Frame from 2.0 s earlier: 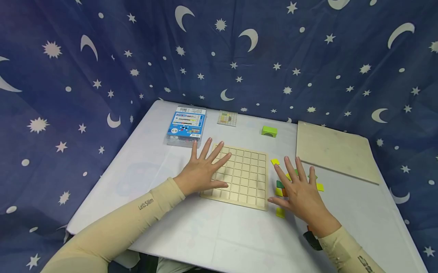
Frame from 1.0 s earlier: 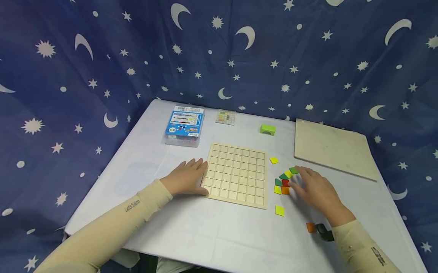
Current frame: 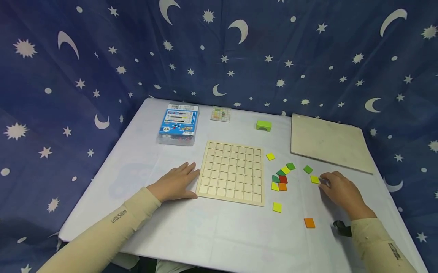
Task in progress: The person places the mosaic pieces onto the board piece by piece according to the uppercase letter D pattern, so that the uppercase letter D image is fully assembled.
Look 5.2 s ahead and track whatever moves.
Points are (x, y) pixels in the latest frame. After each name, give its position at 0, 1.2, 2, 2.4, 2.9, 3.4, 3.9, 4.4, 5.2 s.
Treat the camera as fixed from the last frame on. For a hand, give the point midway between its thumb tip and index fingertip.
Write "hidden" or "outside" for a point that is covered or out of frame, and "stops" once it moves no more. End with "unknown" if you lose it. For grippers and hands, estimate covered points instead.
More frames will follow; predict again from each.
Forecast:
light green square tile: (308, 169) (282, 158) (217, 152) stops
light green square tile: (291, 166) (291, 166) (291, 166) (291, 166) (290, 166) (289, 165) (290, 164) (251, 152) (224, 153)
right hand: (320, 184) (281, 160) (216, 154) (215, 153) (272, 157) (287, 168) (287, 166) (249, 155) (223, 154)

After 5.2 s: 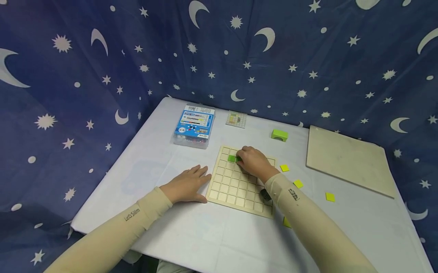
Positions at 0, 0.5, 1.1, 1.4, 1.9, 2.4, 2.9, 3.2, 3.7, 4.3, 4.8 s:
yellow square tile: (299, 183) (299, 183) (299, 183) (299, 183) (299, 183) (297, 182) (299, 181) (299, 181) (284, 169) (246, 162) (245, 162)
right hand: (237, 160) (237, 161) (300, 173) (326, 193) (306, 187) (297, 185) (298, 184) (297, 182) (282, 171) (246, 162) (245, 162)

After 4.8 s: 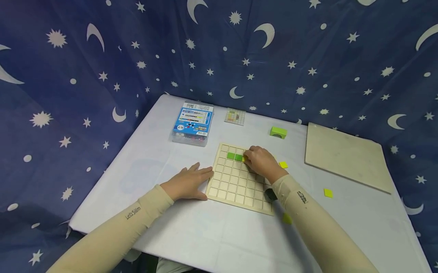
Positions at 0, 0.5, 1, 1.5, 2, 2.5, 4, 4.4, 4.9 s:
yellow square tile: (287, 219) (287, 219) (287, 219) (287, 219) (287, 219) (287, 219) (271, 198) (239, 166) (229, 161)
right hand: (244, 159) (254, 158) (301, 180) (297, 197) (293, 200) (289, 202) (271, 199) (240, 168) (229, 162)

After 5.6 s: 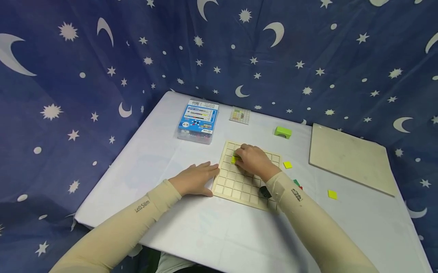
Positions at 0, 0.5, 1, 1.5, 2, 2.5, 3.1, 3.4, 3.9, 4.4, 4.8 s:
yellow square tile: (287, 165) (287, 165) (287, 165) (287, 165) (286, 166) (282, 163) (235, 170) stops
right hand: (235, 160) (231, 161) (275, 156) (286, 165) (286, 165) (281, 161) (235, 167) (233, 167) (233, 168) (239, 167) (283, 173)

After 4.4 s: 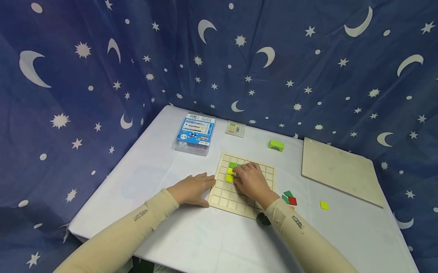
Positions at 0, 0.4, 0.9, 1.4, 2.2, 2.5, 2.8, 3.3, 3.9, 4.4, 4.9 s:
yellow square tile: (324, 205) (324, 205) (323, 202) (323, 201) (313, 188) (289, 180) (248, 181) (228, 183) stops
right hand: (234, 176) (276, 182) (324, 202) (326, 202) (313, 189) (287, 180) (247, 181) (228, 181) (225, 182) (227, 181) (268, 190)

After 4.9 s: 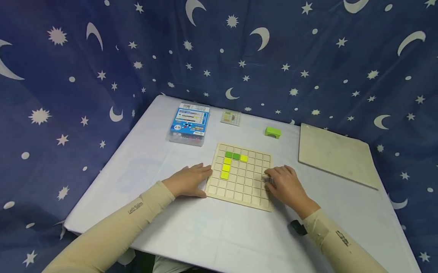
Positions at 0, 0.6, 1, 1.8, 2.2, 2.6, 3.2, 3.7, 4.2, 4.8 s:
orange square tile: (287, 197) (287, 197) (287, 196) (257, 182) (228, 180) (223, 182) stops
right hand: (264, 179) (287, 196) (287, 196) (256, 182) (227, 180) (222, 181) (225, 181) (260, 185) (293, 191) (290, 188)

